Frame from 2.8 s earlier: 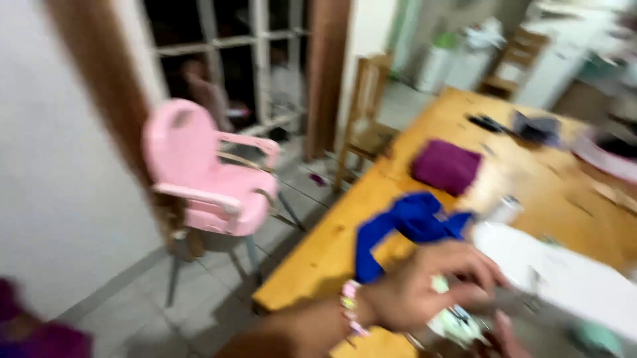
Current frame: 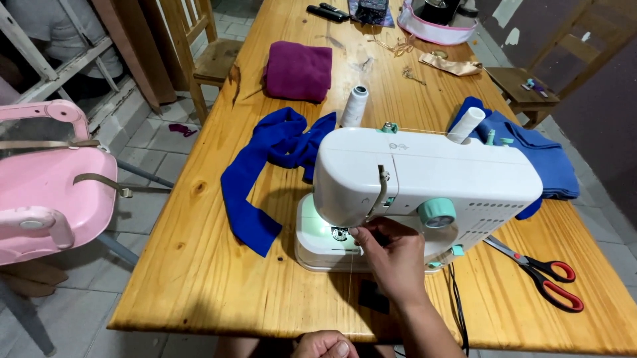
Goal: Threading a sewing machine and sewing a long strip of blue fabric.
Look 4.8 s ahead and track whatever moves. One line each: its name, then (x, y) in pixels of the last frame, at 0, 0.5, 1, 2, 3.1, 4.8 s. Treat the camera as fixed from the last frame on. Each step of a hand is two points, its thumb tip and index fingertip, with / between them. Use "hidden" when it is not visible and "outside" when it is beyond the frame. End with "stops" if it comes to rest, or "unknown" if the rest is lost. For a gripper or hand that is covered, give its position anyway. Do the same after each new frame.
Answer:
red and black scissors: (535, 271) (535, 271) (535, 271) (535, 271) outside (505, 265)
white sewing thread: (351, 268) (335, 275) hidden hidden (335, 357) (288, 249)
right hand: (355, 227)/(355, 235) (355, 219)/(370, 230) (337, 276)/(344, 291) (494, 281)/(494, 276) outside (406, 218)/(407, 204)

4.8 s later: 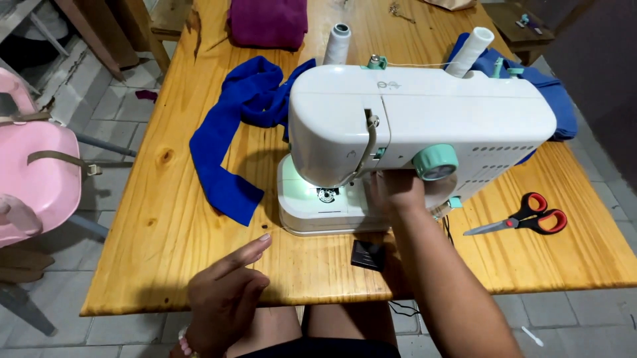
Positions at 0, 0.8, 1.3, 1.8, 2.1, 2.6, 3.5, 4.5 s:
white sewing thread: (269, 221) (273, 219) (271, 220) (318, 251) (329, 256) (347, 255) (340, 237) (336, 229)
left hand: (261, 275)/(262, 287) (258, 273)/(264, 289) (260, 278)/(263, 293) outside/(324, 335) outside/(306, 343) (336, 261)/(344, 257) (327, 238)/(331, 238) (325, 231)/(328, 232)
right hand: (397, 175)/(397, 160) (530, 139)/(540, 109) (548, 136)/(534, 108) (335, 275)/(321, 250) (333, 273)/(330, 279) (347, 271)/(348, 273) (347, 247)/(349, 231) (350, 256)/(343, 235)

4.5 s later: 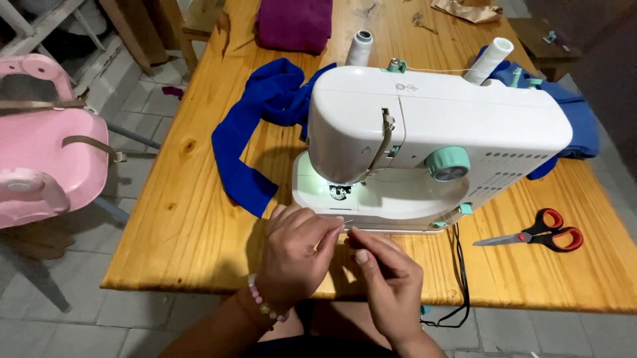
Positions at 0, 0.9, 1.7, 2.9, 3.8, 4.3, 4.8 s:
white sewing thread: (347, 225) (348, 214) (340, 196) (342, 195) (317, 164) (323, 177) (325, 180)
left hand: (337, 225)/(339, 226) (339, 221)/(347, 213) (352, 211)/(336, 197) (353, 208)/(334, 204) (300, 159)/(303, 153) (326, 176)/(316, 176) (329, 172)/(321, 173)
right hand: (359, 252)/(353, 231) (350, 255)/(350, 218) (371, 217)/(345, 189) (367, 210)/(347, 193) (356, 194)/(350, 192) (358, 195)/(353, 198) (366, 200)/(355, 194)

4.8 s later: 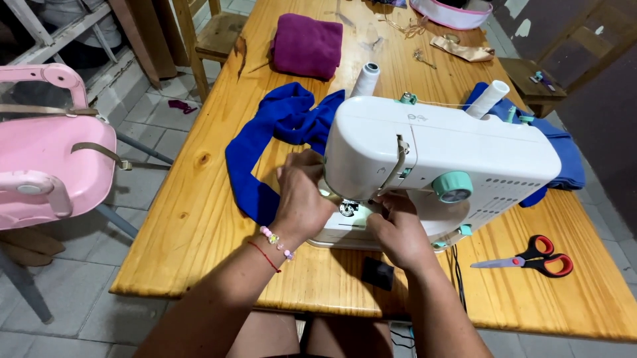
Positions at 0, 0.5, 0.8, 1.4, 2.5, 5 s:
white sewing thread: (336, 197) (302, 167) (295, 168) (282, 161) (342, 203) hidden
left hand: (340, 190)/(333, 190) (274, 156)/(273, 158) (259, 153)/(257, 156) (254, 151)/(252, 153) (333, 209)/(331, 216) (294, 156)/(312, 109)
right hand: (375, 218)/(363, 212) (368, 216)/(358, 213) (371, 217)/(365, 217) (388, 195)/(381, 211) (396, 181)/(401, 177) unknown

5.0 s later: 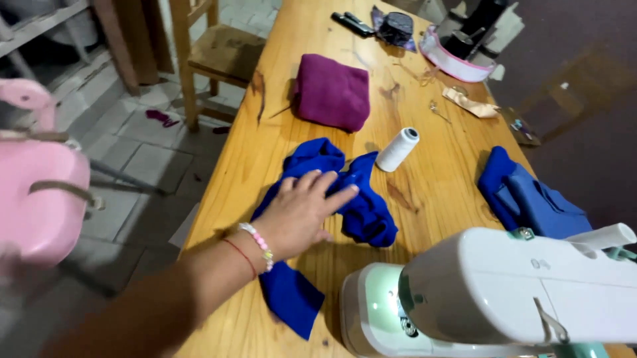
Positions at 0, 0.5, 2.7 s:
long blue fabric strip: (314, 174) (318, 181) outside
left hand: (327, 238)/(353, 187) (291, 161)/(301, 161) outside

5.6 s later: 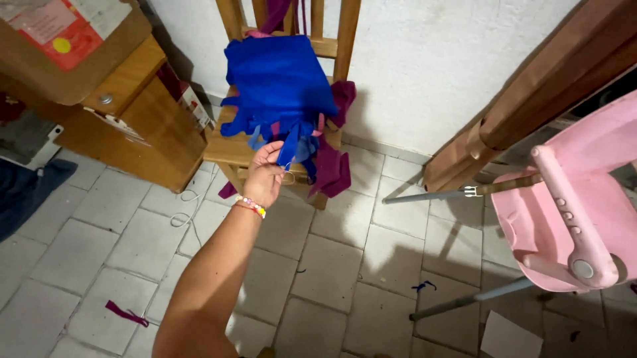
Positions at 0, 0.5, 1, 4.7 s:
narrow blue fabric scrap: (289, 149) (286, 155) (336, 208) outside
left hand: (285, 169)/(281, 143) (280, 177)/(282, 143) (332, 235)/(345, 228) outside

